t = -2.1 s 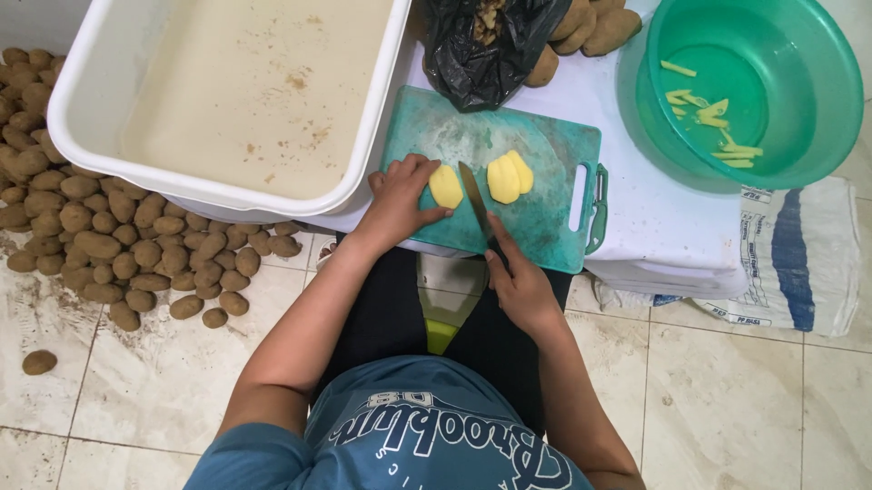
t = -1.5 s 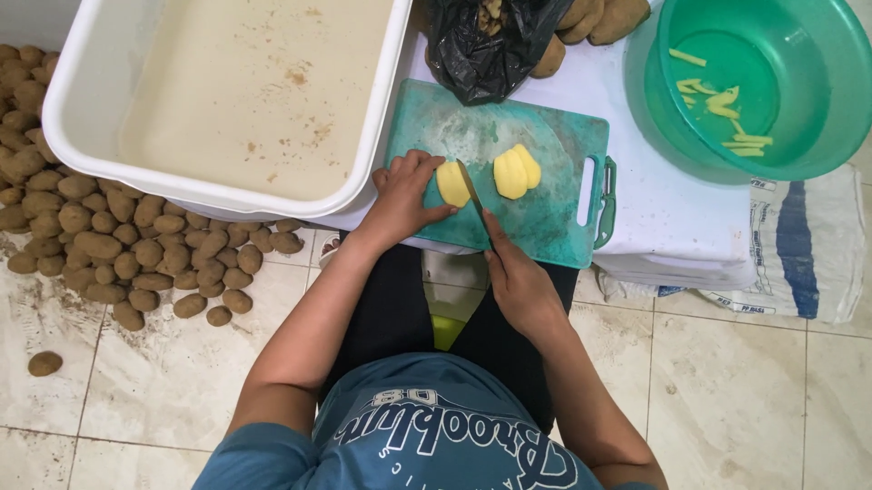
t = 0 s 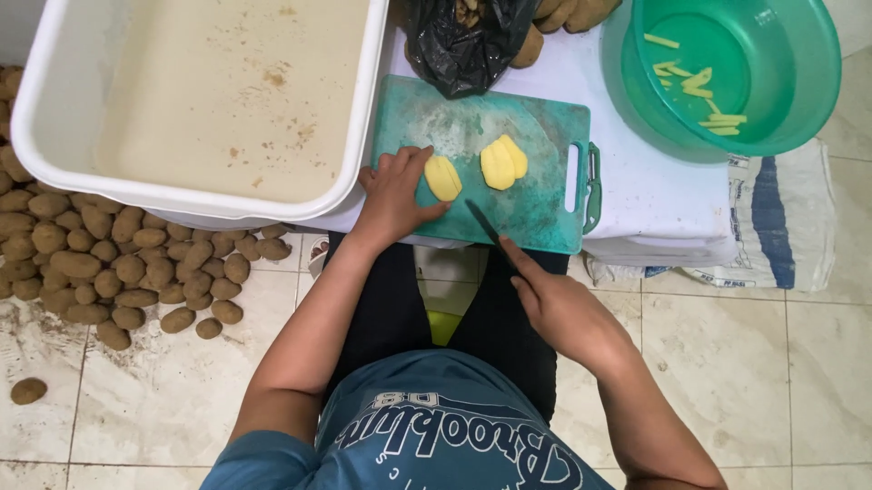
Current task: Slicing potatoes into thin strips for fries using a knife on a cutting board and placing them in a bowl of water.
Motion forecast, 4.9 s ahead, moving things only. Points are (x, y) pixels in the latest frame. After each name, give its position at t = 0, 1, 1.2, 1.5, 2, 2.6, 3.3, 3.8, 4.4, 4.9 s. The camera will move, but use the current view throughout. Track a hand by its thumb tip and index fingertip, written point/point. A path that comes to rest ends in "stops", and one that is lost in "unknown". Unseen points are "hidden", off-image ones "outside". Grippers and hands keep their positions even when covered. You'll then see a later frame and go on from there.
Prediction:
black-handled kitchen knife: (501, 246) (470, 202) (471, 205) (484, 238) (473, 208) (464, 205) (487, 252) (460, 203) (452, 201) (455, 225)
left hand: (445, 205)/(429, 151) (446, 201)/(429, 157) (446, 198)/(429, 155) (446, 197)/(427, 154) (442, 201)/(428, 159) (442, 198)/(428, 160) (439, 192)/(424, 158) (425, 161)/(420, 166) (428, 166)/(420, 169) (430, 169)/(421, 171)
right hand: (521, 285)/(507, 244) (479, 227)/(468, 188) (481, 234)/(469, 195) (501, 275)/(487, 234) (488, 237)/(477, 194) (474, 227)/(464, 189) (504, 289)/(490, 246) (471, 227)/(464, 185) (463, 227)/(452, 188) (470, 259)/(462, 216)

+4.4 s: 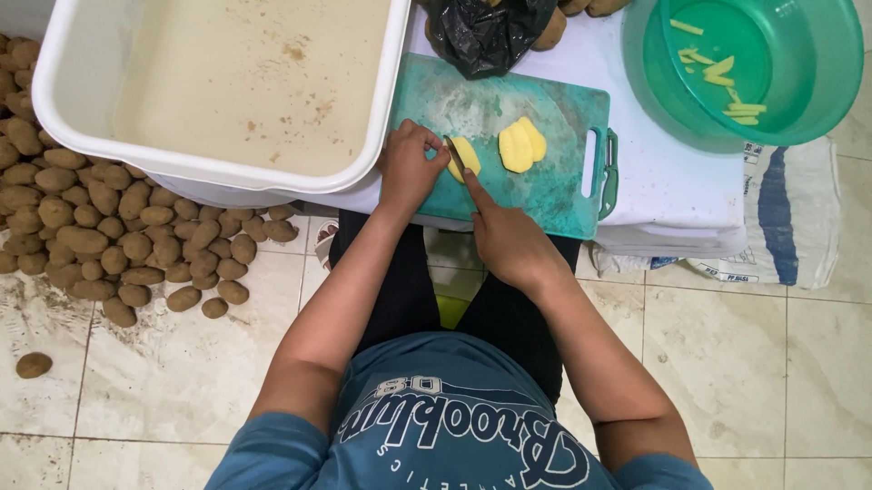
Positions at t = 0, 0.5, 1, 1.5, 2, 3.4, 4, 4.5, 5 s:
black-handled kitchen knife: (473, 188) (476, 211) (508, 243) (540, 207) (532, 213) (705, 249) (706, 252) (692, 250) (613, 237)
stack of peeled potato slices: (463, 159) (464, 159) (460, 158) (464, 161) (484, 164) (752, 30) (739, 51) (714, 81) (714, 81)
left hand: (446, 152)/(437, 156) (447, 156)/(439, 158) (441, 152)/(436, 155) (466, 187)/(444, 164) (475, 187)/(470, 157) (753, 50)/(754, 43) (744, 66)/(711, 61) (787, 61)/(783, 13) (558, 177)/(542, 129)
right hand: (484, 214)/(473, 174) (491, 247)/(482, 203) (522, 276)/(513, 236) (551, 225)/(539, 188) (545, 225)/(526, 191) (717, 274)/(710, 231) (721, 270)/(709, 232) (706, 271)/(697, 231) (619, 253)/(617, 219)

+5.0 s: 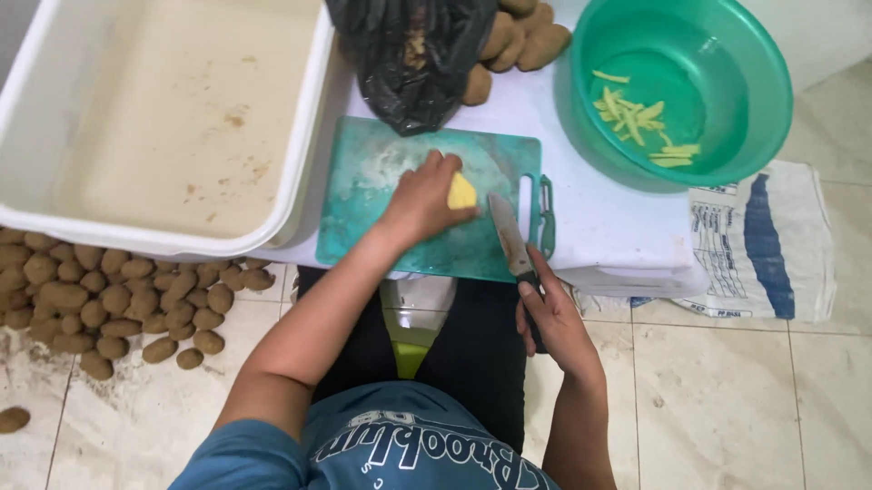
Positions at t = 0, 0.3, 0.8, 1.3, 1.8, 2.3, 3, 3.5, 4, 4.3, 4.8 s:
black-handled kitchen knife: (523, 269) (486, 255) (459, 256) (428, 240) (404, 233) (403, 225) (425, 272) (397, 224) (395, 221) (403, 250) (405, 236)
stack of peeled potato slices: (459, 195) (446, 192) (398, 213) (401, 199) (399, 197) (399, 196) (398, 195) (403, 193) stops
left hand: (475, 214)/(458, 169) (448, 212)/(447, 171) (391, 227)/(374, 203) (392, 233)/(371, 185) (392, 225)/(372, 177) (393, 221)/(374, 176) (389, 223)/(370, 174) stops
right hand: (525, 285)/(530, 251) (490, 272)/(495, 242) (463, 277)/(468, 247) (429, 255)/(433, 223) (407, 259)/(407, 219) (410, 249)/(403, 212) (436, 304)/(431, 266) (405, 246)/(402, 209) (399, 240)/(393, 204) (413, 278)/(408, 241) (411, 260)/(409, 223)

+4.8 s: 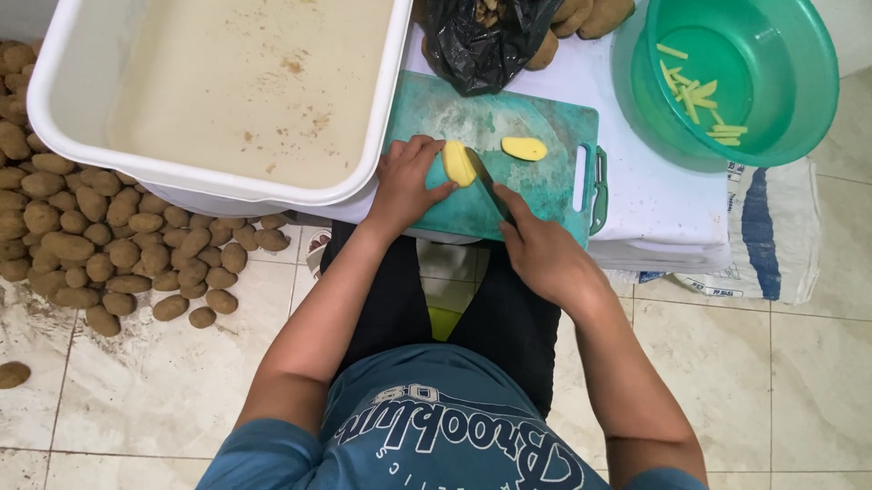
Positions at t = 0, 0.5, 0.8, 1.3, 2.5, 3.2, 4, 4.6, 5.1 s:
black-handled kitchen knife: (499, 203) (477, 185) (476, 184) (501, 233) (467, 189) (488, 215) (471, 193) stops
left hand: (454, 186)/(442, 145) (453, 186)/(443, 145) (452, 181)/(440, 147) (445, 169)/(435, 155) (447, 156)/(436, 155) (436, 157)/(433, 157) (441, 161)/(434, 160) (421, 158)/(439, 139) (428, 176)/(460, 150)
right hand: (508, 227)/(499, 190) (486, 207)/(477, 171) (483, 206)/(476, 170) (494, 216)/(487, 179) (477, 213)/(467, 174) (498, 246)/(491, 203) (482, 215)/(472, 176) (477, 221)/(469, 180) (481, 229)/(473, 186)

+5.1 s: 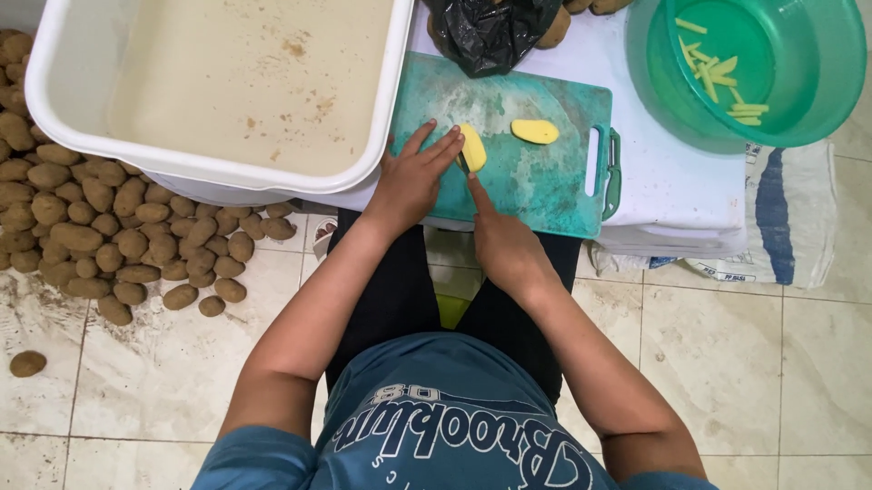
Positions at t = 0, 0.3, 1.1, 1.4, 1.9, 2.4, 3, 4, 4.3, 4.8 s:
black-handled kitchen knife: (474, 185) (478, 191) (525, 207) (527, 212) (525, 216) (564, 216) (577, 221) (642, 240) (640, 243) (634, 245)
stack of peeled potato slices: (470, 147) (471, 146) (470, 149) (467, 152) (471, 151) (467, 139) (495, 122) (784, 24) (772, 41) (725, 97)
left hand: (431, 165)/(464, 138) (431, 163)/(463, 138) (454, 163)/(435, 176) (443, 160)/(432, 171) (482, 161)/(452, 161) (474, 152)/(452, 133) (498, 121)/(510, 97) (784, 31)/(744, 53) (757, 53)/(751, 59) (806, 15)/(763, 33)
right hand: (485, 220)/(477, 176) (486, 220)/(483, 179) (529, 225)/(529, 183) (530, 225)/(531, 189) (529, 228)/(525, 189) (569, 228)/(569, 191) (583, 233)/(581, 192) (653, 256)/(642, 219) (652, 257)/(638, 223) (648, 258)/(632, 224)

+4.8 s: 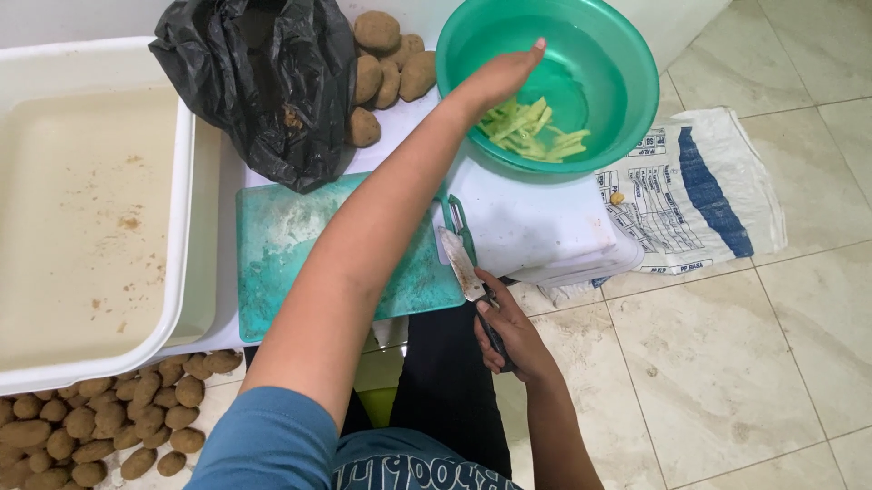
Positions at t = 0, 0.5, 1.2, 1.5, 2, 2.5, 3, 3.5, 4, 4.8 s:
black-handled kitchen knife: (474, 291) (462, 297) (428, 300) (422, 296) (417, 296) (379, 298) (349, 301) (347, 297) (328, 297) (326, 290)
single peeled potato slice: (373, 214) (373, 214) (384, 238) (363, 247) (373, 241) (334, 254) (338, 255) stops
left hand: (539, 43)/(536, 58) (450, 38)/(467, 49) (381, 250)/(371, 246) (354, 263)/(343, 263) (365, 255)/(361, 248) (327, 243)/(316, 245) (317, 261)/(317, 257) (316, 256)/(317, 255) stops
right hand: (482, 303)/(473, 269) (468, 310)/(460, 274) (430, 315)/(433, 274) (424, 315)/(427, 270) (419, 314)/(423, 269) (379, 318)/(381, 274) (353, 320)/(353, 281) (355, 319)/(351, 279) (336, 320)/(331, 277) (335, 318)/(329, 277)

